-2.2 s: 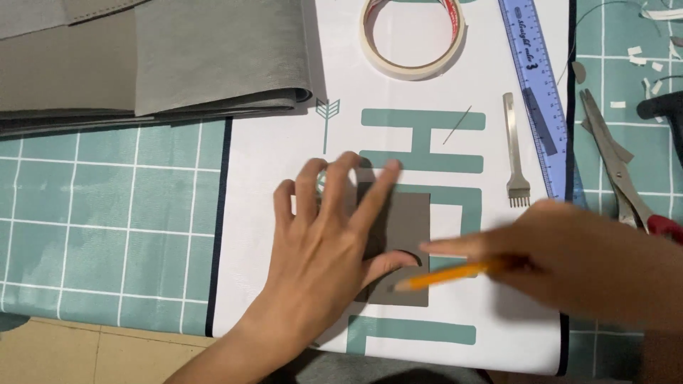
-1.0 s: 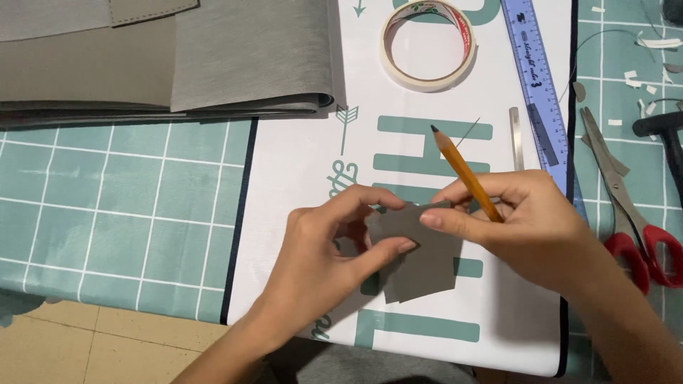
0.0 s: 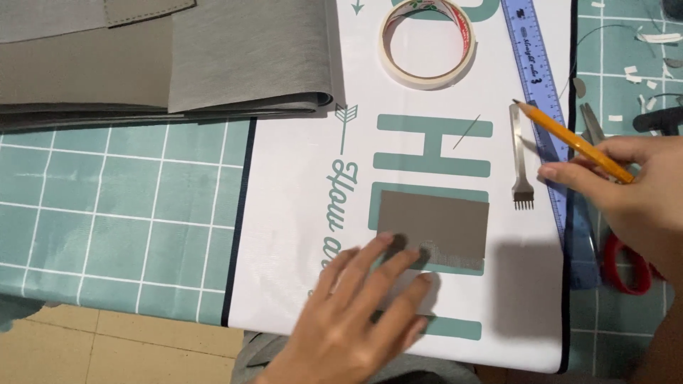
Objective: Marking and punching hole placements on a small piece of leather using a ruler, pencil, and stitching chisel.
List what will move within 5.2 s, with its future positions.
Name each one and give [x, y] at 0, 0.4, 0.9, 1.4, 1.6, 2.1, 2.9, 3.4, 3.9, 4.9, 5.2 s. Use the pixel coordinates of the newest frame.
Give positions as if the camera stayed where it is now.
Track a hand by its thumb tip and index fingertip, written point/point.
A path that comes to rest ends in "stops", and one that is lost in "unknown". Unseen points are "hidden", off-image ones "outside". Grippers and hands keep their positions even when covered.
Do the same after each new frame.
yellow pencil: [579, 145] [510, 153] [605, 119] [563, 127] [540, 140] [444, 181] [420, 193] [418, 194] [418, 194] [414, 198] [414, 197]
metal stitching chisel: [520, 158] [509, 151] [538, 136] [460, 141] [451, 140] [393, 173] [388, 161] [386, 160] stops
left hand: [433, 309]/[426, 279] [463, 352]/[452, 274] [456, 336]/[448, 283] stops
right hand: [542, 173]/[565, 181] [505, 167]/[526, 168] [550, 148]/[553, 152] [489, 167]/[468, 153] [469, 173]/[436, 133] [397, 194]/[396, 195] [398, 202]/[401, 197] [406, 199]/[395, 194] stops

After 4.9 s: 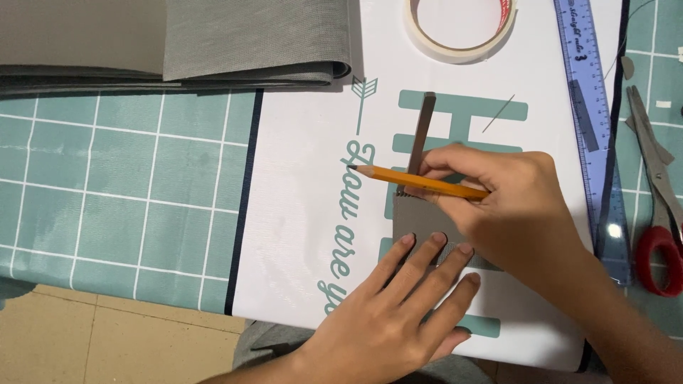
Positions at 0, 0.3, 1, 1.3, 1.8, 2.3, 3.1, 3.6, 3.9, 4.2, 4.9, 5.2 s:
small grey leather piece: [446, 228] [446, 228] [445, 228] [445, 228] [445, 229] [446, 231] [446, 231] [447, 227] [448, 204] [466, 161] stops
yellow pencil: [438, 187] [438, 186] [431, 200] [431, 195] [431, 196] [443, 200] [547, 236] [489, 234] [484, 204] [481, 202] [533, 212] [534, 231]
metal stitching chisel: [419, 143] [419, 143] [413, 166] [422, 162] [428, 168] [426, 184] [426, 196] [424, 188] [431, 186] [452, 186] [526, 202] [523, 212]
left hand: [477, 333]/[471, 279] [478, 335]/[472, 279] [478, 335]/[470, 278] [476, 335]/[472, 277] [477, 338]/[468, 284] [378, 208]/[393, 184] [400, 192]/[385, 197] [460, 350]/[443, 275] [522, 338]/[493, 248] [543, 294]/[518, 220] [519, 330]/[512, 302] [415, 266]/[408, 240]
right hand: [425, 188]/[416, 180] [427, 187]/[418, 182] [432, 182]/[419, 188] [445, 194]/[423, 189] [445, 186]/[423, 190] [435, 195]/[425, 196] [439, 203]/[428, 168] [421, 200]/[422, 178] [422, 204]/[427, 177] [439, 201]/[430, 189] [478, 221]/[485, 203] [491, 236]/[484, 210]

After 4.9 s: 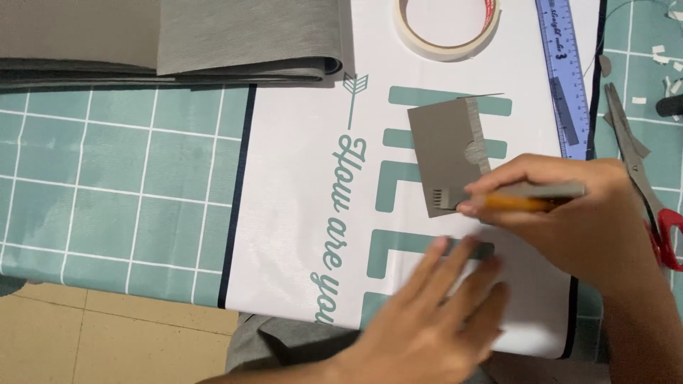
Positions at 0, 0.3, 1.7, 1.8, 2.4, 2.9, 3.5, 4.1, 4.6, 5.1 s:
yellow pencil: [518, 203] [518, 221] [509, 210] [514, 210] [507, 212] [498, 214] [479, 225] [465, 221] [467, 220] [463, 228]
metal stitching chisel: [510, 193] [508, 203] [506, 196] [509, 195] [506, 196] [505, 197] [498, 204] [487, 198] [494, 201] [492, 208]
left hand: [505, 316]/[498, 289] [405, 256]/[399, 230] [413, 267]/[423, 205] [412, 265]/[421, 207] [413, 265]/[420, 210] [412, 263]/[420, 213] [412, 263]/[429, 213] [414, 264]/[427, 210] [413, 264]/[424, 208] [415, 260]/[422, 212]
right hand: [465, 213]/[472, 195] [479, 227]/[471, 202] [481, 225]/[469, 197] [477, 222]/[471, 195] [475, 227]/[469, 197] [476, 229]/[470, 200] [482, 220]/[476, 207] [456, 201]/[453, 201] [459, 213]/[452, 194] [457, 218]/[450, 200]

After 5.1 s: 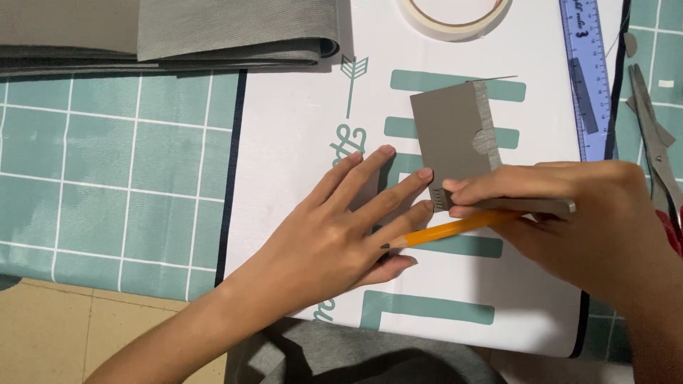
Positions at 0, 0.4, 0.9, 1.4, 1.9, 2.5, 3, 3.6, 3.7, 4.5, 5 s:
yellow pencil: [470, 224] [475, 216] [474, 219] [471, 212] [454, 212] [461, 217] [464, 220] [462, 215] [458, 211] [454, 214] [451, 227]
metal stitching chisel: [502, 204] [504, 196] [506, 203] [504, 198] [493, 198] [497, 203] [501, 208] [498, 202] [498, 198] [494, 202] [494, 218]
left hand: [417, 258]/[425, 208] [415, 262]/[428, 205] [416, 262]/[431, 206] [415, 261]/[412, 220] [415, 265]/[421, 197] [415, 262]/[409, 223] [415, 261]/[411, 218] [413, 261]/[421, 216] [412, 260]/[413, 221] [409, 260]/[414, 205] [412, 255]/[421, 202]
right hand: [463, 214]/[456, 195] [469, 204]/[459, 187] [466, 212]/[455, 189] [468, 203]/[454, 188] [477, 198]/[457, 197] [465, 203]/[456, 198] [468, 197]/[454, 199] [472, 195]/[456, 197] [474, 203]/[458, 195] [484, 202]/[456, 196] [463, 210]/[454, 195]

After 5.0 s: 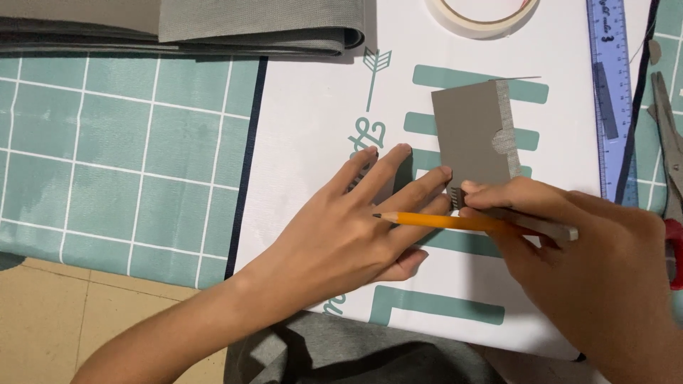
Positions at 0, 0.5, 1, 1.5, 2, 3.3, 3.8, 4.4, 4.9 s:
yellow pencil: [470, 224] [473, 206] [464, 205] [526, 217] [642, 166] [603, 162] stops
metal stitching chisel: [514, 217] [511, 198] [504, 195] [500, 201] [516, 194] [507, 200] [520, 197] [525, 211] [517, 201]
left hand: [427, 250]/[441, 197] [422, 254]/[425, 213] [428, 254]/[399, 238] [527, 205]/[516, 204] [518, 204]/[509, 202] [439, 294]/[430, 245] [442, 324]/[473, 208] [441, 313]/[469, 204] [444, 315]/[469, 207]
right hand: [481, 208]/[475, 193] [500, 204]/[477, 200] [498, 192]/[470, 199] [514, 203]/[532, 226] [625, 191]/[633, 165] [507, 196]/[511, 183] [495, 190]/[510, 184] [482, 201]/[490, 191] [491, 189]/[481, 183]

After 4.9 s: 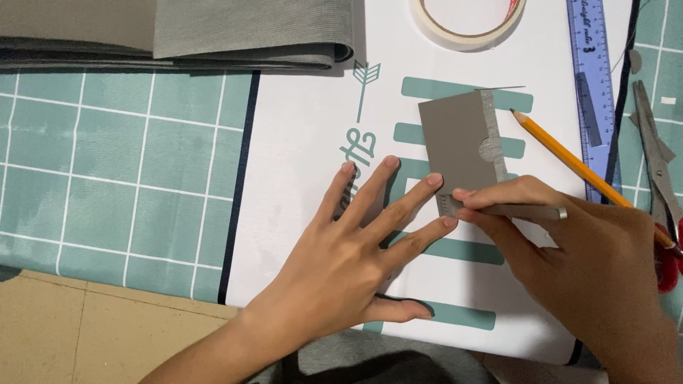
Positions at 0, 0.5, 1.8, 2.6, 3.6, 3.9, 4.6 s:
metal stitching chisel: [503, 210] [493, 204] [482, 204] [501, 209] [497, 218] [502, 212] [495, 207]
left hand: [435, 322]/[456, 217] [415, 320]/[439, 232] [413, 288]/[415, 209] [420, 270]/[435, 199] [420, 268]/[435, 196] [420, 267]/[433, 197] [406, 241]/[423, 201]
right hand: [477, 199]/[468, 193] [467, 201]/[464, 193] [452, 210]/[457, 208] [459, 217]/[457, 200] [463, 216]/[459, 192] [457, 210]/[461, 194] [458, 212]/[454, 200]

